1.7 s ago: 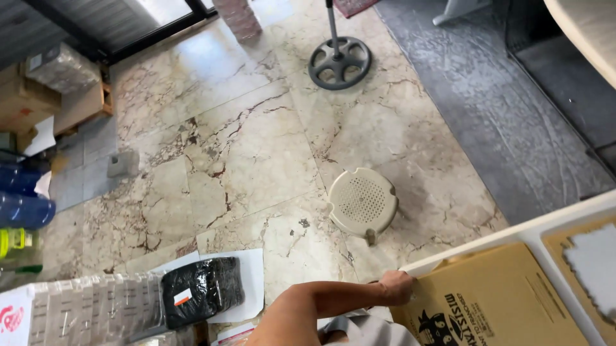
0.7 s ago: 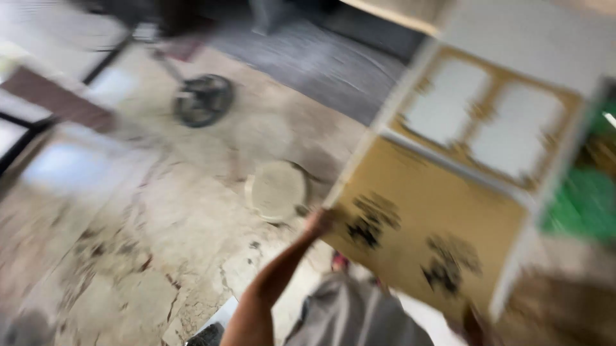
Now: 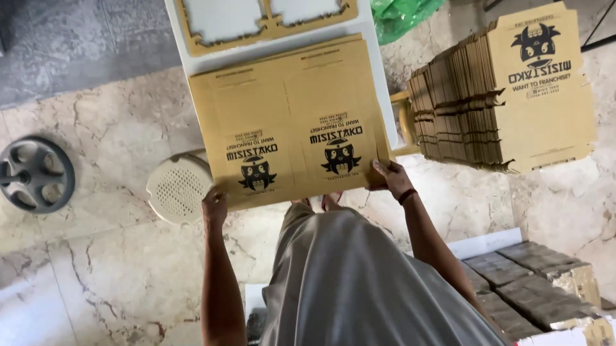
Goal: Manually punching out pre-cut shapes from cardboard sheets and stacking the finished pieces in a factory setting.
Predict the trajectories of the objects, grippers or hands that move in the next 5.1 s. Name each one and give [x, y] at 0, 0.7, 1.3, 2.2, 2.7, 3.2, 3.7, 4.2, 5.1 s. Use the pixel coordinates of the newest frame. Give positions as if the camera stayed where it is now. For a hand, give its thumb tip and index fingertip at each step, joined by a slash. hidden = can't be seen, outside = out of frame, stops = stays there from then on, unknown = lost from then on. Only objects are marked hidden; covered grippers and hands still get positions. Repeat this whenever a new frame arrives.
left hand: [225, 190]/[221, 182] [226, 191]/[225, 188] [222, 190]/[216, 182] [223, 193]/[219, 185] [221, 188]/[215, 181] [222, 191]/[215, 184] [225, 191]/[218, 183] [215, 192]/[211, 181] [306, 182]/[293, 165]
right hand: [373, 158]/[375, 158] [371, 157]/[381, 157] [383, 153]/[392, 146] [390, 149]/[402, 146] [379, 152]/[390, 147] [380, 154]/[392, 148] [374, 156]/[380, 148] [363, 166]/[369, 163] [371, 189]/[364, 190]

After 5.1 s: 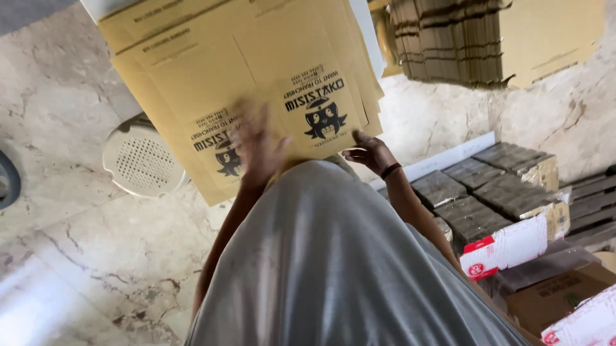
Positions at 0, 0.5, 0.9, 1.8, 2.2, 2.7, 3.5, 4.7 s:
printed die-cut brown cardboard sheet: [255, 85] [259, 82] [261, 79] [257, 75] [255, 79] [271, 77] [260, 73] [256, 75]
left hand: [289, 142]/[270, 125] [341, 139]/[350, 96] [347, 138]/[351, 93] [341, 127]/[351, 82] [346, 127]/[354, 79] [343, 127]/[354, 82] [341, 78]/[339, 30] [350, 63]/[309, 10]
right hand: [360, 134]/[352, 135] [352, 137]/[348, 150] [361, 129]/[360, 140] [359, 127]/[358, 138] [357, 127]/[356, 137] [367, 129]/[365, 138] [363, 78]/[362, 95] [358, 53]/[355, 74]

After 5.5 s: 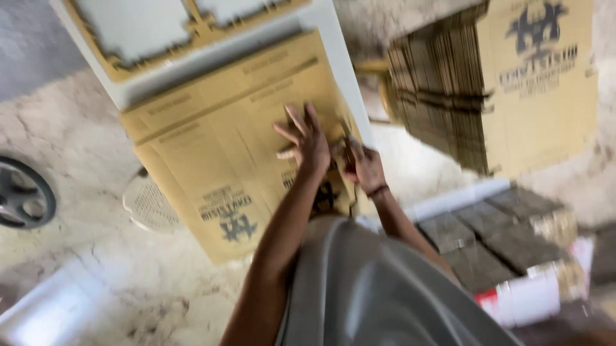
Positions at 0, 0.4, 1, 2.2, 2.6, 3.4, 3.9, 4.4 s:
printed die-cut brown cardboard sheet: [255, 159] [249, 155] [248, 161] [255, 169] [261, 170] [270, 169] [259, 176] [239, 193]
left hand: [317, 136]/[308, 102] [314, 143]/[316, 105] [314, 145]/[329, 125] [247, 237]/[240, 211] [271, 225]/[261, 188] [270, 228]/[259, 192] [247, 235]/[246, 198] [234, 237]/[219, 205]
right hand: [351, 135]/[345, 155] [333, 121]/[344, 139] [325, 121]/[344, 143] [268, 237]/[277, 237] [268, 236]/[275, 236] [272, 230]/[277, 225] [235, 246]/[240, 254] [218, 263]/[223, 278]

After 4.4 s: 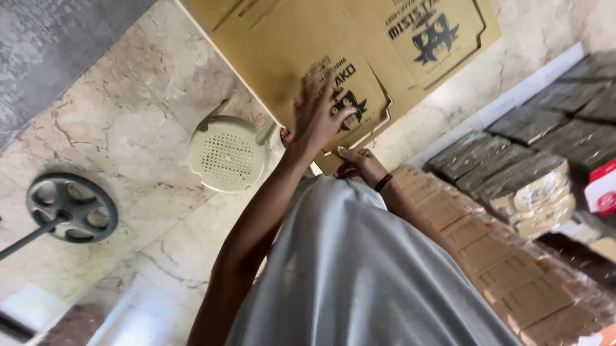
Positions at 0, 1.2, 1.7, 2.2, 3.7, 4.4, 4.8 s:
printed die-cut brown cardboard sheet: [351, 43] [364, 18] [363, 24] [348, 21] [357, 24] [366, 13] [377, 29]
left hand: [348, 114]/[328, 71] [290, 117]/[307, 122] [281, 106]/[299, 112] [285, 94]/[300, 104] [268, 88]/[278, 83] [334, 150]/[340, 146] [323, 145]/[331, 133]
right hand: [337, 149]/[345, 166] [310, 111]/[335, 112] [289, 99]/[318, 106] [260, 105]/[296, 98] [276, 77]/[288, 78] [399, 64]/[412, 77] [391, 49]/[402, 73]

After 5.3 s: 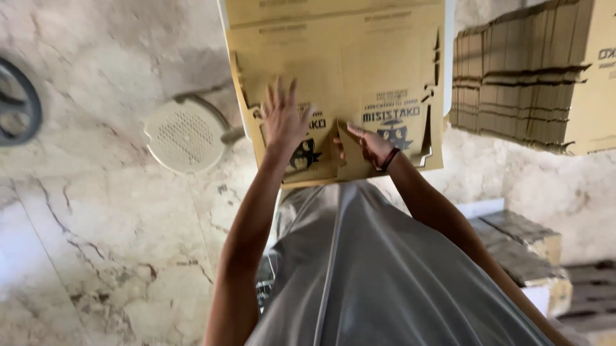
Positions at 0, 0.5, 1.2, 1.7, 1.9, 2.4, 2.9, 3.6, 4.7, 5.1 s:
left hand: [317, 111]/[295, 84] [328, 113]/[305, 64] [327, 116]/[305, 67] [326, 115]/[305, 66] [318, 117]/[306, 68] [324, 111]/[305, 67] [350, 116]/[339, 131] [362, 99]/[354, 119] [366, 98]/[372, 117] [350, 100]/[361, 117]
right hand: [347, 127]/[347, 147] [346, 120]/[335, 134] [345, 119]/[339, 134] [341, 117]/[337, 136] [359, 114]/[349, 132] [344, 121]/[338, 137] [343, 142]/[351, 135] [358, 104]/[376, 120] [346, 94]/[369, 108] [352, 96]/[367, 108]

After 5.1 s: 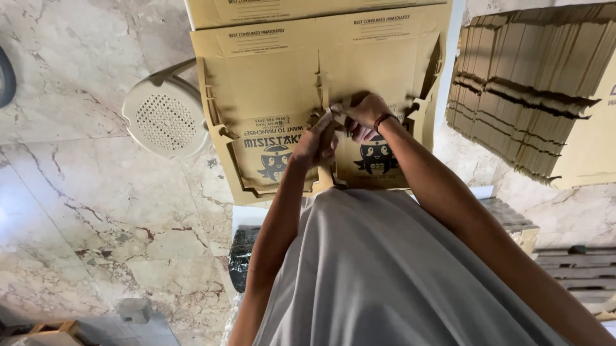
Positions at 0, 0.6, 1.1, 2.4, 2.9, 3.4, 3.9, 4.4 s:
printed die-cut brown cardboard sheet: [322, 106] [321, 105] [321, 102] [316, 110] [284, 137] [302, 124] [312, 130] [312, 113]
left hand: [329, 111]/[340, 129] [320, 113]/[329, 114] [327, 99]/[336, 106] [257, 55]/[245, 20] [211, 158]/[189, 127] [315, 199]/[323, 186] [243, 186]/[247, 174] [225, 181]/[216, 165]
right hand: [328, 115]/[346, 123] [335, 105]/[342, 117] [313, 84]/[323, 85] [316, 172]/[320, 176] [331, 168]/[336, 157] [456, 122]/[463, 107] [389, 178]/[388, 176] [402, 159]/[406, 162]

